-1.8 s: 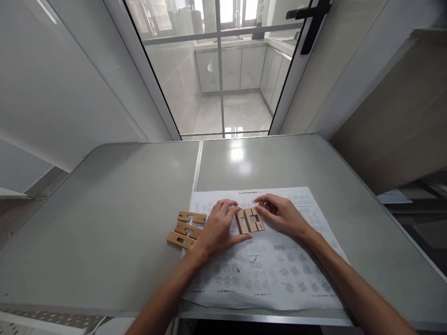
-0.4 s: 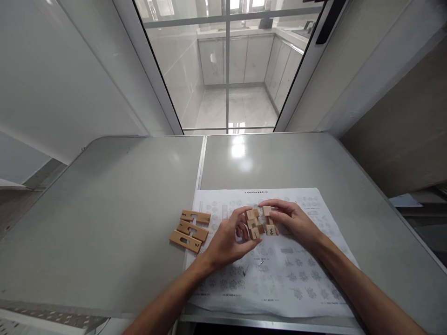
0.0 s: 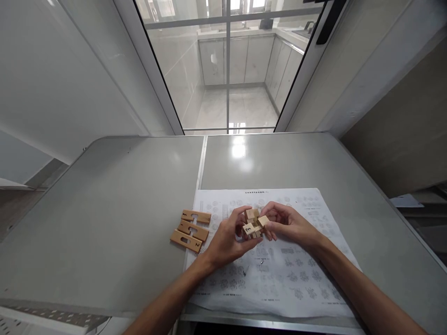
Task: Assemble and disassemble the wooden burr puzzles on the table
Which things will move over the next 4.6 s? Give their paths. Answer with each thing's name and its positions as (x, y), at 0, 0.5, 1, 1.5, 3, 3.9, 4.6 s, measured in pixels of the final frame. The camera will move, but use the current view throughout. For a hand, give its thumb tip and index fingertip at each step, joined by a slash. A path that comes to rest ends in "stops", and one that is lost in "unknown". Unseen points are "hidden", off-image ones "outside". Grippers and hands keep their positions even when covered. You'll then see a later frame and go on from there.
notched wooden block marked 1: (253, 223) (255, 228) (257, 231) (257, 231) (257, 227) (242, 210) (243, 211)
notched wooden block marked 2: hidden hidden hidden hidden hidden (256, 218) (265, 203)
notched wooden block marked 3: (256, 225) (255, 224) (256, 223) (257, 224) (255, 221) (240, 207) (242, 208)
left hand: (262, 242)/(253, 210) (263, 245)/(255, 212) (262, 248)/(258, 216) (251, 226)/(257, 221) (267, 245)/(257, 216) (251, 218)/(242, 202) (254, 222)/(244, 202)
right hand: (263, 224)/(261, 220) (263, 228)/(267, 223) (263, 226)/(269, 223) (262, 228)/(269, 225) (263, 214)/(259, 217) (260, 225)/(255, 213) (266, 208)/(261, 195)

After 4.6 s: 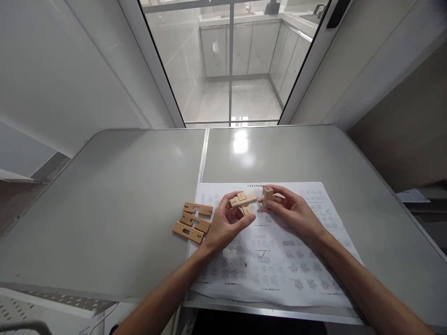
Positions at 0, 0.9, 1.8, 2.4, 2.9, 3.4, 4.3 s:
notched wooden block marked 1: (244, 204) (246, 205) (250, 208) (251, 210) stops
notched wooden block marked 2: (267, 196) (262, 203) (259, 206) (259, 206) (258, 207) (261, 211) (262, 209)
left hand: (255, 214)/(245, 194) (258, 217)/(244, 196) (261, 220)/(250, 200) (263, 224)/(250, 202) (262, 222)/(249, 202) (259, 225)/(251, 203) (263, 229)/(251, 200)
right hand: (268, 201)/(263, 188) (260, 217)/(256, 190) (260, 220)/(253, 191) (260, 220)/(254, 192) (259, 221)/(253, 192) (262, 224)/(253, 197) (262, 222)/(254, 199)

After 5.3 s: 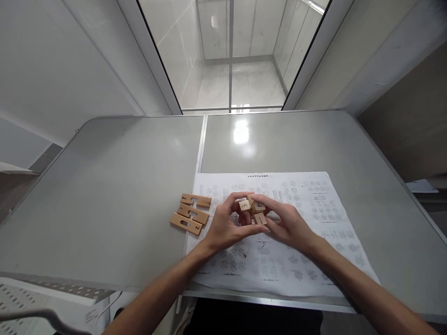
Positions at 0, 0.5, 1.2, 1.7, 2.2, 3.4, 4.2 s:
notched wooden block marked 1: (256, 212) (258, 212) (257, 210) (258, 212) (261, 214) (316, 171) (321, 180)
notched wooden block marked 2: (258, 207) (258, 203) (258, 203) (258, 205) (261, 215) (318, 172) (322, 181)
notched wooden block marked 3: (248, 205) (251, 203) (255, 201) (257, 203) (259, 211) (315, 172) (319, 183)
left hand: (269, 232)/(255, 197) (267, 230)/(254, 193) (267, 231)/(256, 192) (266, 234)/(259, 195) (270, 237)/(260, 198) (261, 215)/(256, 195) (235, 221)/(239, 214)
right hand: (262, 215)/(248, 197) (262, 214)/(252, 187) (261, 215)/(254, 191) (266, 208)/(265, 211) (268, 207)/(281, 222) (315, 169)/(304, 168) (310, 174)/(305, 176)

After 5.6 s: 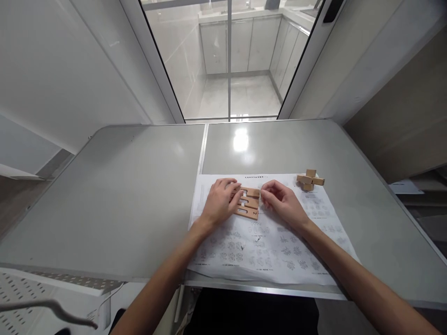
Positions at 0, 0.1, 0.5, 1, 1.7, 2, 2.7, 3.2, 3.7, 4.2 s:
flat wooden slat with side notch: (246, 192) (245, 192) (243, 192) (243, 188) (241, 181) (242, 177) (247, 181) stops
flat wooden slat with side notch: (245, 202) (245, 202) (239, 192) stops
flat wooden slat with oval slot: (244, 212) (244, 213) (242, 212) (242, 212) (257, 188) (270, 172) (263, 176) (260, 178) stops
left hand: (242, 191)/(243, 187) (241, 190)/(241, 187) (240, 193)/(236, 192) (236, 185)/(235, 192) (232, 177)/(231, 187) (235, 177)/(236, 183) (242, 183)/(239, 190) (242, 184)/(238, 191) stops
right hand: (260, 190)/(263, 196) (257, 195)/(259, 199) (247, 216)/(247, 209) (247, 217)/(245, 210) (261, 191)/(259, 196) (273, 179)/(265, 174) (263, 188)/(261, 169) (262, 192)/(260, 170) stops

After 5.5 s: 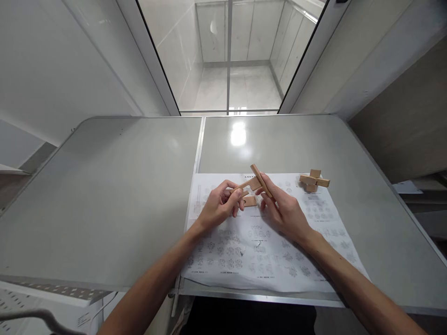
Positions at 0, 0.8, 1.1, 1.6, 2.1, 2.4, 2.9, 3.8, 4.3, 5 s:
flat wooden slat with side notch: (247, 186) (245, 188) (251, 186) (252, 189) (251, 189) (251, 194) (253, 197) (256, 195) (239, 179) (233, 180)
flat wooden slat with side notch: (247, 201) (247, 201) hidden hidden hidden hidden hidden hidden (248, 206) (258, 201)
flat wooden slat with oval slot: (263, 182) (259, 185) (248, 190) (250, 188) (251, 186) (258, 182) (258, 184) (254, 191) (240, 176) (233, 178)
left hand: (245, 190)/(239, 196) (245, 190)/(239, 196) (246, 190)/(242, 194) (252, 196)/(245, 201) (256, 199)/(244, 204) (254, 200)/(243, 206) (257, 204)/(245, 207) (258, 203)/(250, 208) (240, 185)/(240, 183) (230, 177)/(230, 189)
right hand: (264, 197)/(261, 172) (264, 197)/(257, 174) (254, 204)/(245, 182) (261, 197)/(253, 181) (261, 196)/(256, 177) (265, 194)/(258, 178) (264, 196)/(258, 180) (262, 200)/(253, 188) (248, 211)/(246, 196) (254, 203)/(257, 205)

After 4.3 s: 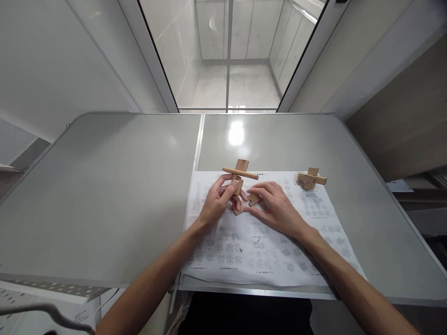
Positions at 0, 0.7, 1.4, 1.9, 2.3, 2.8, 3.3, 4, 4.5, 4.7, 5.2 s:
flat wooden slat with side notch: (239, 176) (233, 177) (230, 175) (232, 176) (234, 177) (243, 183) (244, 184) (252, 190) (257, 190) (258, 187) (255, 186)
flat wooden slat with side notch: (248, 203) (258, 198) (279, 181) (280, 184) (266, 188) (261, 187) (260, 190) (258, 191) (255, 184) (257, 182) (255, 186)
flat wooden slat with oval slot: (240, 173) (233, 175) (232, 172) (233, 174) (235, 175) (243, 180) (244, 181) (252, 187) (258, 185) stops
left hand: (240, 181)/(240, 180) (230, 173)/(230, 186) (229, 174)/(230, 182) (230, 176)/(231, 184) (233, 176)/(235, 185) (242, 184)/(245, 190) (243, 184)/(248, 190) (250, 191)/(252, 201) (255, 199)/(257, 204) (249, 192)/(246, 189) (244, 183)/(237, 188)
right hand: (247, 208)/(246, 193) (254, 200)/(257, 202) (279, 179)/(275, 181) (281, 178)/(275, 183) (270, 190)/(261, 185) (267, 196)/(256, 183) (266, 197)/(255, 184) (261, 195)/(254, 186) (262, 189)/(257, 189) (264, 188)/(254, 186) (259, 195)/(258, 206)

